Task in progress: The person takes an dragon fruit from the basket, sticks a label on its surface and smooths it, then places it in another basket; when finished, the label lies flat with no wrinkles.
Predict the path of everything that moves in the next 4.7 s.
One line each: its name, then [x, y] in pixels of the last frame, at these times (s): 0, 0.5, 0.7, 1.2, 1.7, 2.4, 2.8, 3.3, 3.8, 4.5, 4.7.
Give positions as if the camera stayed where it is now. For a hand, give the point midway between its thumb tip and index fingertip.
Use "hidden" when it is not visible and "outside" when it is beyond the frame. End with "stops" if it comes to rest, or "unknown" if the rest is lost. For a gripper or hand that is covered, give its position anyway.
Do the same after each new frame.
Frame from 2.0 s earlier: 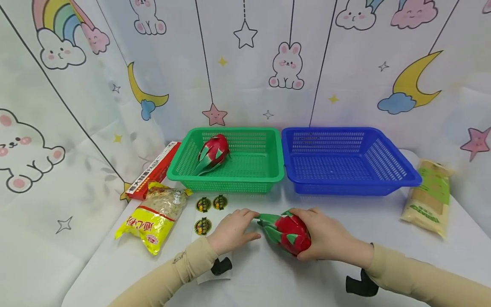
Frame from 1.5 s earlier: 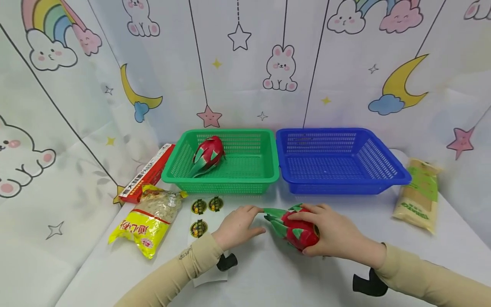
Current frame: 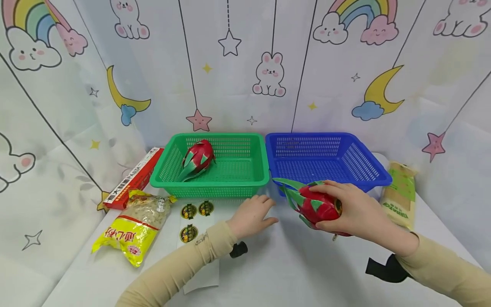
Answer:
red dragon fruit: [317, 206] [320, 198] [321, 196] [323, 193] [323, 186] [319, 164] [316, 158] [311, 156] [306, 154] [302, 155] [301, 156]
left hand: [278, 214] [284, 205] [286, 201] [288, 187] stops
right hand: [314, 209] [317, 199] [319, 197] [322, 191] [318, 183] [314, 156] [313, 152] [307, 148] [303, 146] [298, 145] [297, 146]

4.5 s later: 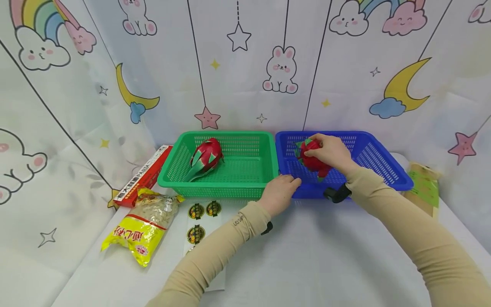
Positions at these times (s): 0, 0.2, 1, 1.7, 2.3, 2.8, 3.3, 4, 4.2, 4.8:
red dragon fruit: [315, 156] [314, 157] [307, 161] [307, 165] [308, 170] [307, 171] [305, 172] [303, 171] [304, 172] [309, 171]
right hand: [310, 146] [309, 147] [300, 151] [298, 156] [297, 166] [296, 170] [295, 166] [295, 169] [297, 167] [298, 161]

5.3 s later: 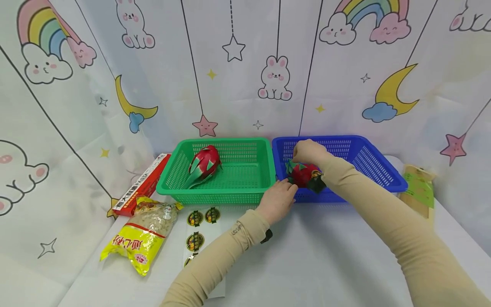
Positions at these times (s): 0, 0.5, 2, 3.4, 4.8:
left hand: [296, 196] [296, 196] [281, 205] [256, 203] [238, 181]
right hand: [297, 163] [300, 163] [292, 187] [271, 206] [258, 193]

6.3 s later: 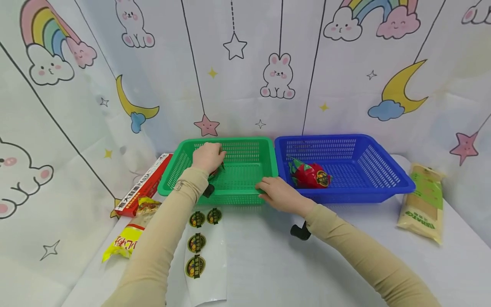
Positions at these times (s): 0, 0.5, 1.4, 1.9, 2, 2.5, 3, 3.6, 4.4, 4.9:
red dragon fruit: [209, 164] [209, 164] [209, 160] [210, 159] [210, 160] [213, 161] [217, 166] [225, 152] [231, 147] [232, 152]
left hand: [224, 154] [217, 145] [217, 152] [218, 155] [217, 156] [218, 160] [224, 164] [230, 150] [235, 147] [236, 152]

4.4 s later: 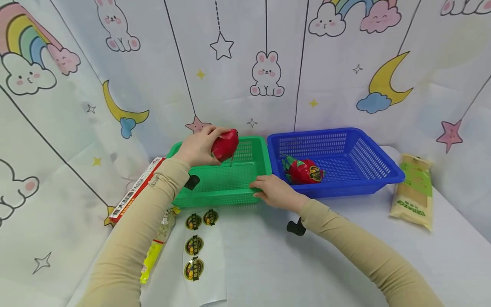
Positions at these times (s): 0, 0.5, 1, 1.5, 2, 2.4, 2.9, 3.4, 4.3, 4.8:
red dragon fruit: [221, 147] [223, 151] [227, 161] [230, 174] [235, 190] [242, 203] [252, 216] [264, 229] [278, 234] [278, 234]
left hand: [226, 147] [227, 152] [231, 164] [235, 177] [239, 193] [246, 208] [256, 222] [268, 236] [282, 243] [281, 241]
right hand: [253, 194] [253, 193] [253, 193] [253, 193] [254, 195] [257, 201] [271, 212] [278, 225] [288, 234] [289, 234]

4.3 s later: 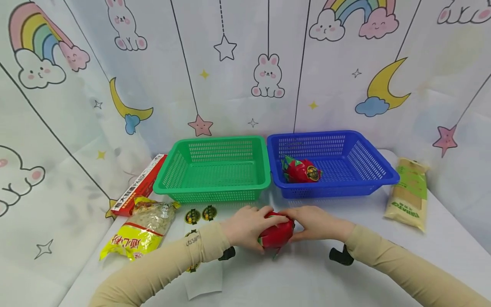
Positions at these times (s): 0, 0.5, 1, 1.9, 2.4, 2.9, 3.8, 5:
red dragon fruit: [275, 230] [275, 230] [273, 229] [262, 231] stops
white sheet of round labels: [202, 249] [202, 249] [202, 249] [202, 249] [202, 249] [202, 249] [206, 251] [211, 255]
left hand: [278, 239] [277, 236] [268, 226] [253, 223] [229, 223] [204, 222] [201, 228] [205, 236]

